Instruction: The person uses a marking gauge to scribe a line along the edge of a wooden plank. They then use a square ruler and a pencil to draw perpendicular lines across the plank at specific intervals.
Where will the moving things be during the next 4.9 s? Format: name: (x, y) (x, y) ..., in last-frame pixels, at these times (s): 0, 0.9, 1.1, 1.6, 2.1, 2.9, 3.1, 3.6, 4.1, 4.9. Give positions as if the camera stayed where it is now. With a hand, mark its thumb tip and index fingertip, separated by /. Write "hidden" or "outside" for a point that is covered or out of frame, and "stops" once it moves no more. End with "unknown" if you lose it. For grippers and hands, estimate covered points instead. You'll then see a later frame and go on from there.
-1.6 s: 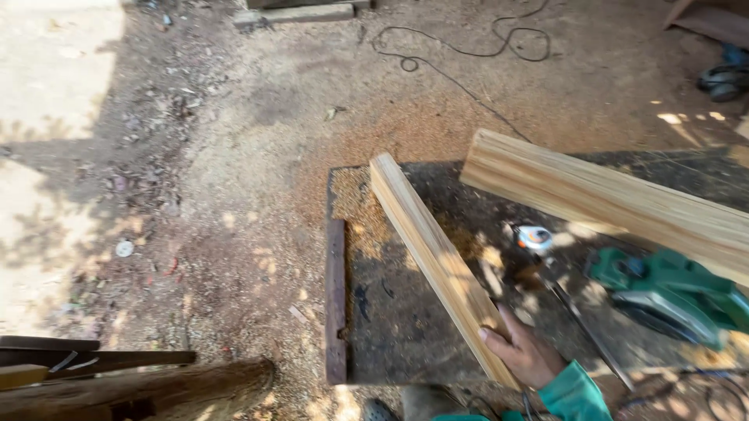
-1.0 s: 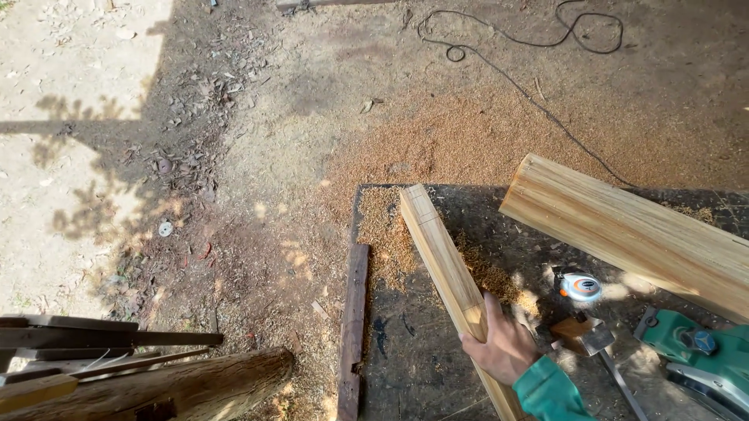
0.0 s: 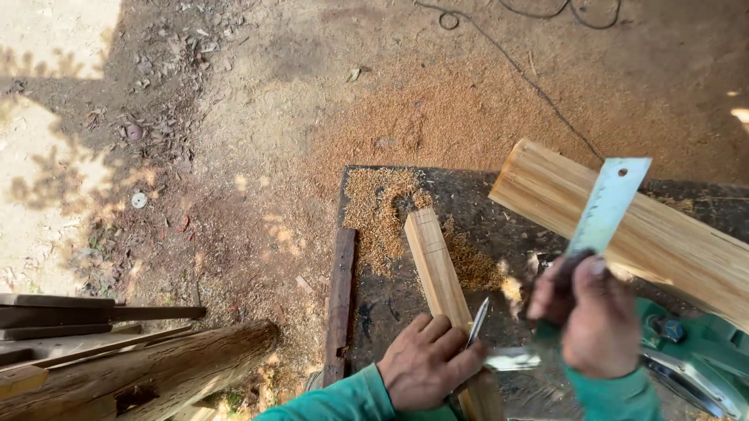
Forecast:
narrow wooden plank: (451, 309) (484, 306) stops
metal try square: (576, 267) (562, 235) stops
slim silver and black pen: (475, 327) (421, 273) (430, 266) (427, 266) (456, 258) (460, 254) (457, 253) (458, 255) (460, 255) (449, 255)
left hand: (491, 377)/(481, 348) (446, 261)/(440, 264) (454, 257)/(451, 253) (448, 257)/(449, 250) (472, 255)/(477, 245) (473, 256)/(480, 246) (472, 255)/(478, 246) (473, 258)/(478, 248) (472, 258)/(478, 250) (470, 248)/(474, 242)
right hand: (602, 266)/(557, 281) (515, 245)/(523, 251) (515, 247)/(524, 252) stops

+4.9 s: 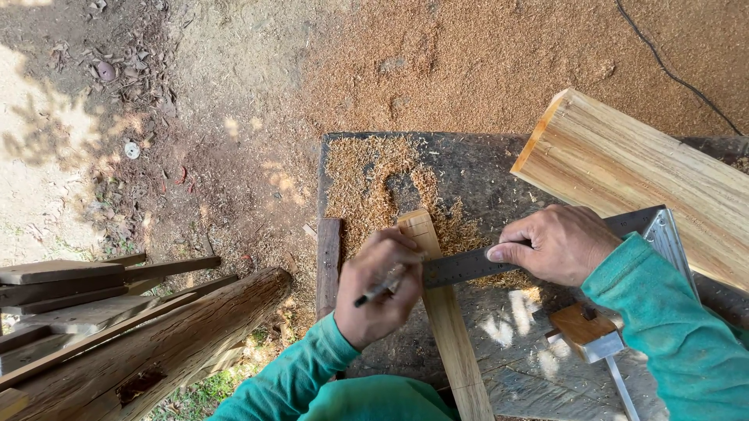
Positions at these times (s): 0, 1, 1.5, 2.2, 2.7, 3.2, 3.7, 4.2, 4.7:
metal try square: (559, 242) (567, 241) (570, 240) (577, 240) stops
slim silver and black pen: (385, 284) (409, 327) (414, 326) stops
left hand: (415, 273)/(417, 270) (426, 326)/(439, 302) (427, 329)/(444, 302) stops
right hand: (493, 253)/(509, 256) (505, 252)/(519, 257) (509, 250)/(522, 254) (514, 249)/(527, 254) (513, 250)/(529, 256) (514, 249)/(527, 255) (513, 248)/(528, 252) (513, 246)/(526, 247) (512, 248)/(529, 255)

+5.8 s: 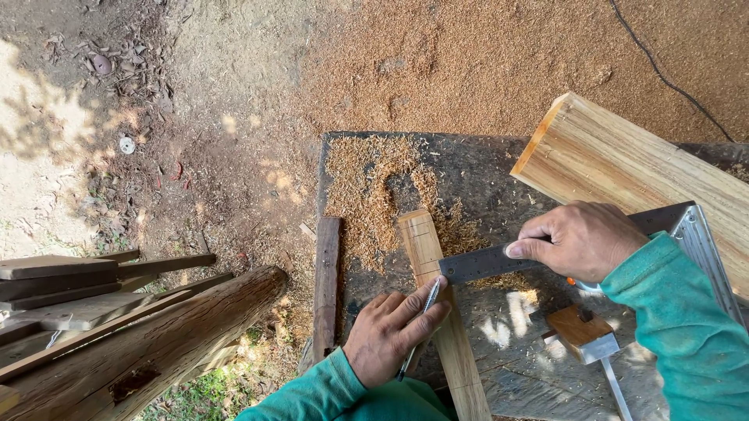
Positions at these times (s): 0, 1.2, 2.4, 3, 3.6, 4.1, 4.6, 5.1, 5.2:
metal try square: (579, 241) (579, 240) (577, 242) (568, 243) (550, 247) (550, 247) (548, 245) stops
slim silver and black pen: (420, 326) (421, 326) (422, 329) (393, 325) (384, 326) (387, 327) stops
left hand: (426, 324)/(447, 305) (426, 324)/(447, 305) (431, 326)/(448, 307) (415, 320)/(423, 293) (413, 324)/(414, 303) (412, 328)/(415, 305) stops
right hand: (513, 248)/(528, 255) (514, 248)/(529, 255) (515, 252)/(533, 261) (508, 254)/(522, 261) (490, 258)/(507, 261) (490, 257)/(507, 264) (489, 255)/(508, 261) stops

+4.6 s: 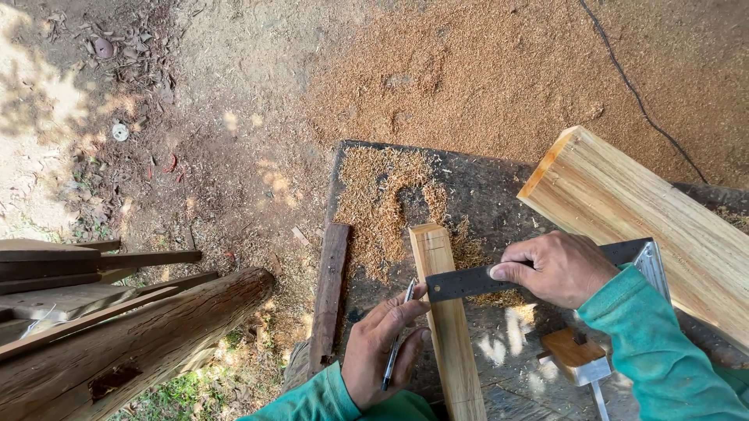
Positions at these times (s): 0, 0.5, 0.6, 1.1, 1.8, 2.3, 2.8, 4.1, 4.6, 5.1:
metal try square: (552, 267) (553, 263) (554, 263) (554, 263) (548, 324) outside outside (566, 281) (566, 277) (566, 262)
slim silver and black pen: (398, 333) (398, 336) (399, 336) (399, 335) (342, 294) (330, 323) (355, 352) (402, 348) (405, 346) (405, 332)
left hand: (418, 336)/(428, 312) (419, 337)/(426, 314) (417, 337)/(425, 314) (418, 335)/(425, 316) (362, 295)/(355, 265) (342, 318)/(351, 306) (370, 355)/(372, 345) (420, 352)/(430, 331) (422, 346)/(434, 325) (428, 335)/(431, 318)
right hand: (496, 271)/(511, 278) (497, 268)/(512, 274) (498, 268)/(512, 275) (500, 266)/(510, 272) (505, 330)/(523, 326) outside outside (507, 287)/(521, 287) (509, 283)/(524, 285) (510, 268)/(523, 270)

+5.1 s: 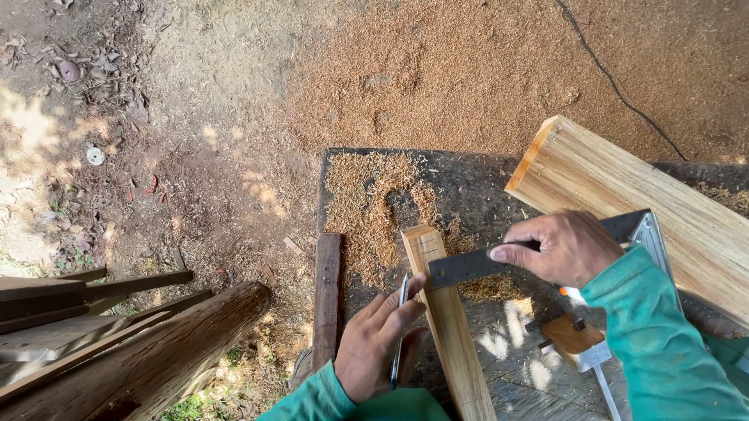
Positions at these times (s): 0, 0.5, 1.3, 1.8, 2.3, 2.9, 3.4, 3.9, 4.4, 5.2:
metal try square: (552, 246) (551, 239) (549, 240) (551, 240) (549, 241) (546, 244) (520, 280) (457, 304) stops
slim silver and black pen: (399, 330) (406, 329) (392, 315) (401, 291) (402, 288) (399, 285) (391, 379) (374, 384) (374, 378) (377, 375)
left hand: (421, 330)/(423, 313) (429, 327)/(432, 305) (418, 292)/(417, 277) (422, 283)/(429, 272) (422, 280)/(427, 270) (418, 281)/(427, 271) (432, 404)/(432, 378) (411, 398)/(411, 391) (411, 393)/(409, 387) (413, 390)/(411, 386)
right hand: (498, 256)/(511, 257) (494, 250)/(511, 250) (492, 251)/(512, 253) (490, 254)/(505, 250) (489, 255)/(504, 249) (486, 255)/(502, 254) (498, 240)/(492, 249) (445, 248)/(448, 259) (441, 253)/(435, 257) (444, 252)/(438, 256)

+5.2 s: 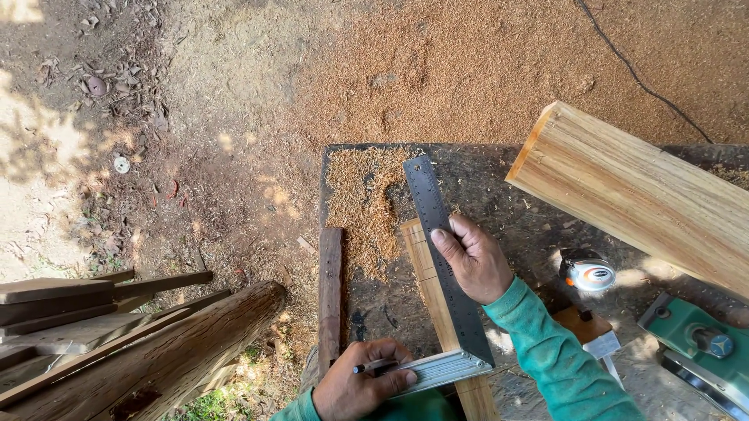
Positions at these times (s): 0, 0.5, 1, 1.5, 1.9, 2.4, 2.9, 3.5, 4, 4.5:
metal try square: (455, 287) (457, 286) (457, 286) (458, 285) (459, 283) (458, 286) (459, 283) (458, 284) (457, 284) (499, 309)
slim silver and black pen: (377, 365) (378, 365) (380, 365) (380, 362) (380, 365) (394, 286) (412, 283) (410, 295) (402, 275) (415, 372)
left hand: (413, 379)/(413, 375) (412, 379)/(413, 375) (413, 378)/(412, 375) (417, 377)/(417, 373) (419, 375)/(412, 375) (402, 290)/(410, 269) (418, 289)/(430, 263) (418, 292)/(431, 279) (408, 279)/(422, 257) outside/(437, 379)
right hand: (436, 236)/(432, 241) (436, 237)/(437, 246) (436, 237)/(436, 244) (437, 234)/(435, 240) (437, 234)/(437, 240) (436, 234)/(436, 241) (437, 231)/(441, 240) (435, 232)/(443, 242) (434, 232)/(436, 239) (514, 250)/(504, 258)

